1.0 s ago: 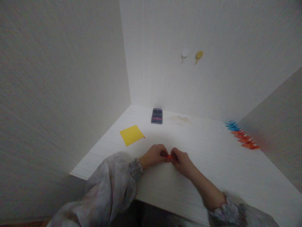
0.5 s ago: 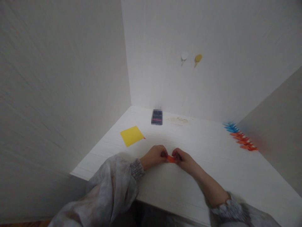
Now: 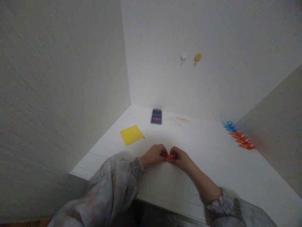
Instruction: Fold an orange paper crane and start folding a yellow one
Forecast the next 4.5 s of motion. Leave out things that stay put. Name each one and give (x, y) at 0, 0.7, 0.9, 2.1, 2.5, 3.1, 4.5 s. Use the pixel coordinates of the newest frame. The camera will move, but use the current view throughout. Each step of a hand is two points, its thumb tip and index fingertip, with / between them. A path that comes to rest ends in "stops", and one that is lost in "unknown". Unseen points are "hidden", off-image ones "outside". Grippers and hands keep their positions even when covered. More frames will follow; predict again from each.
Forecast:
right hand: (169, 160)/(172, 157) (175, 161)/(173, 156) (175, 161)/(171, 155) (176, 161)/(172, 156) (175, 155)/(174, 153) (171, 158)/(169, 155) (171, 155)/(171, 159)

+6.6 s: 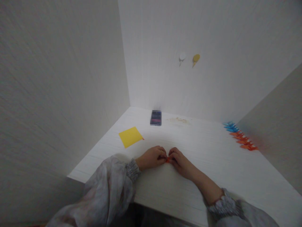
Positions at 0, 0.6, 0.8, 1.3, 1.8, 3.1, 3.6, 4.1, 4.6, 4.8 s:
left hand: (167, 161)/(169, 161) (166, 161)/(166, 162) (165, 161)/(166, 162) (164, 161)/(166, 162) (163, 159)/(165, 161) (163, 158)/(164, 159) (168, 159)/(165, 156) (169, 161)/(166, 154) stops

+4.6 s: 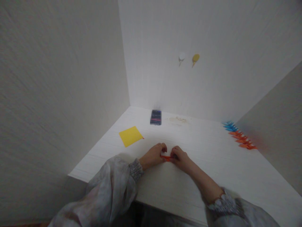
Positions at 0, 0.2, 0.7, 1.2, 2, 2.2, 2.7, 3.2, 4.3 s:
orange origami paper crane: (168, 158) (168, 159) (167, 159) (168, 158) (168, 157) (169, 157) (167, 156) (166, 157) (170, 152)
left hand: (168, 160)/(167, 153) (167, 160)/(165, 153) (167, 160)/(166, 153) (169, 159)/(166, 153) (164, 159)/(165, 155) (164, 158)/(165, 157) (166, 159)/(166, 155) (167, 159)/(167, 156) (170, 149)/(168, 148)
right hand: (171, 159)/(171, 158) (173, 159)/(172, 159) (168, 160)/(172, 159) (167, 158)/(172, 157) (174, 160)/(174, 158) (173, 159)/(173, 158) (168, 157)/(167, 155) (169, 158)/(169, 157) (173, 149)/(175, 142)

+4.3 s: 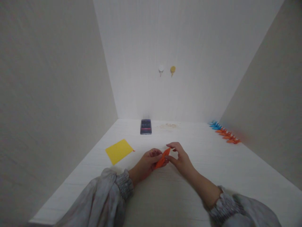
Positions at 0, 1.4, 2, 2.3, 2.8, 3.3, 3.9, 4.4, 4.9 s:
right hand: (166, 155)/(167, 146) (165, 156)/(165, 153) (165, 156)/(166, 152) (165, 157)/(166, 152) (166, 157)/(166, 152) (166, 156)/(165, 153) (166, 156)/(166, 154) (167, 156)/(168, 155) (166, 156)/(167, 149)

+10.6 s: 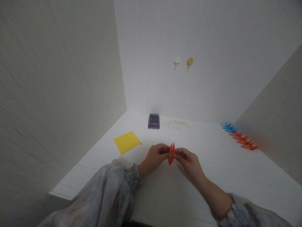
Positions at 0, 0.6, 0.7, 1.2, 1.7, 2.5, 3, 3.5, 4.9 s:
orange origami paper crane: (171, 154) (171, 155) (172, 156) (172, 159) (172, 161) (173, 163) (173, 164) (172, 159) (171, 159)
left hand: (174, 155)/(171, 151) (174, 157)/(171, 152) (175, 158)/(171, 152) (175, 160)/(172, 155) (176, 162)/(173, 156) (176, 163)/(174, 158) (176, 161)/(175, 160) (172, 154)/(171, 155) (173, 154)/(172, 156)
right hand: (173, 154)/(173, 154) (174, 154)/(174, 153) (174, 155)/(174, 149) (175, 153)/(174, 153) (175, 153)/(176, 154) (177, 151)/(180, 148) (176, 152)/(177, 148) (174, 156)/(174, 155) (175, 164)/(171, 158)

